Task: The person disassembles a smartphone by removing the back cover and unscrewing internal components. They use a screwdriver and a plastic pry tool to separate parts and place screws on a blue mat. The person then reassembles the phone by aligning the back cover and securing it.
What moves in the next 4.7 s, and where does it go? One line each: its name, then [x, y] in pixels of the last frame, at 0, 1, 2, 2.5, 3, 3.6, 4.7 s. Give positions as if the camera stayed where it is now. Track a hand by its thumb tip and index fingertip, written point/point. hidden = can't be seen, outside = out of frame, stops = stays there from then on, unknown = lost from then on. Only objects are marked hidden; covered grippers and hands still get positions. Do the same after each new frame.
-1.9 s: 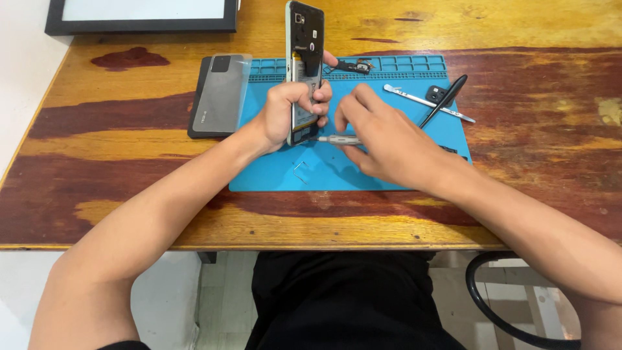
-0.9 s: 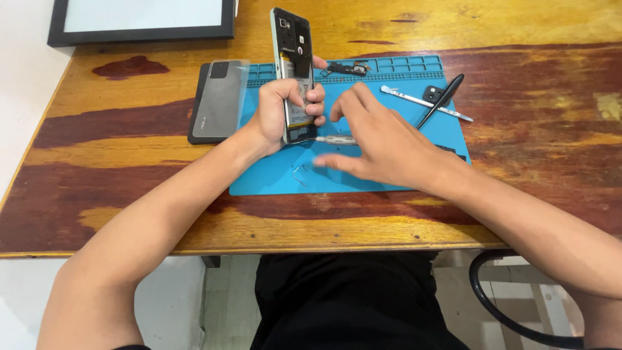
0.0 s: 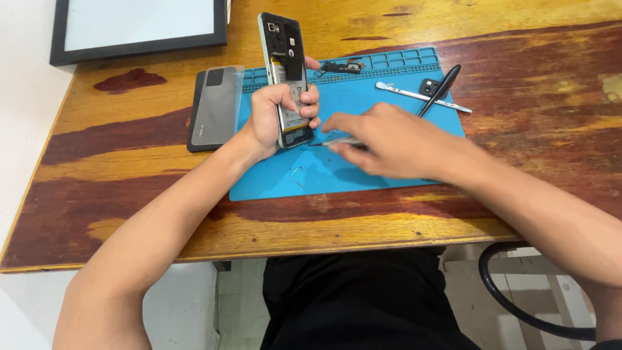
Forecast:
silver precision screwdriver: [347, 143] [351, 149] [367, 158] [379, 147] [325, 153] [323, 158] [319, 154]
left hand: [292, 103]/[316, 67] [288, 102]/[315, 68] [289, 102]/[315, 67] [289, 103]/[316, 68] [292, 113]/[319, 68] [304, 113]/[318, 68] [302, 112]/[313, 68]
right hand: [337, 152]/[322, 133] [350, 162]/[337, 153] [362, 172]/[345, 163] [374, 154]/[352, 139] [316, 166]/[304, 151] [318, 159]/[325, 155] [317, 173]/[328, 146]

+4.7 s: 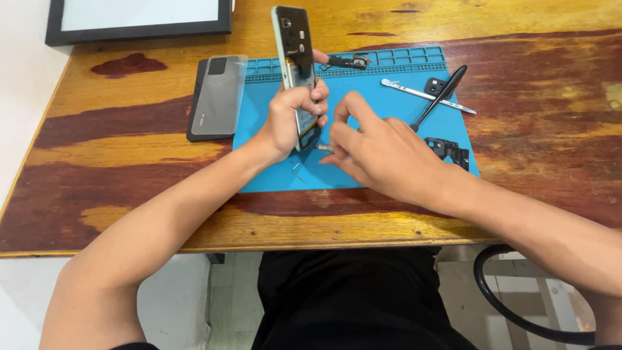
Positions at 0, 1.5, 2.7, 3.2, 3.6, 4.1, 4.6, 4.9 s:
silver precision screwdriver: [328, 148] [327, 148] [327, 144] [330, 144] [339, 147] [340, 147] [341, 143] [343, 148]
right hand: [325, 167]/[337, 140] [321, 163]/[347, 137] [332, 161]/[350, 142] [327, 161]/[343, 138] [333, 153]/[348, 137] [329, 165]/[338, 132] stops

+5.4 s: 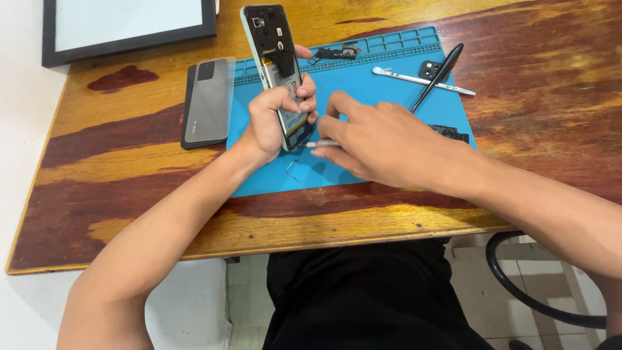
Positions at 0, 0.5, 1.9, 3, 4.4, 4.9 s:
silver precision screwdriver: [328, 144] [332, 148] [350, 145] [423, 66] [455, 70] [352, 128]
right hand: [322, 160]/[330, 136] [331, 159]/[331, 135] [357, 146]/[351, 138] [435, 66]/[428, 63] [454, 60]/[451, 55] [357, 130]/[341, 126]

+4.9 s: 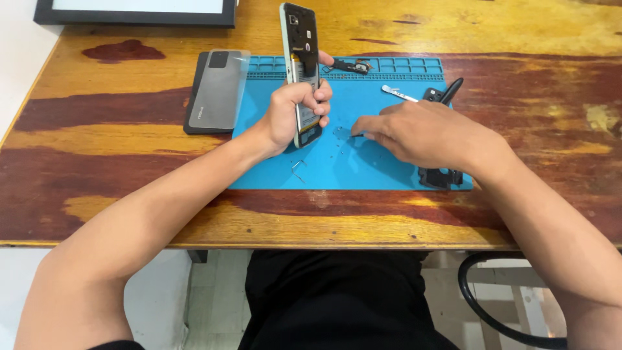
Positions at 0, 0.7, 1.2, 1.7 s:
silver precision screwdriver: [367, 135] [376, 141] [317, 159] [339, 144]
right hand: [373, 138]/[355, 132] [377, 145]/[373, 132] [335, 171]/[309, 155] [350, 154]/[332, 139]

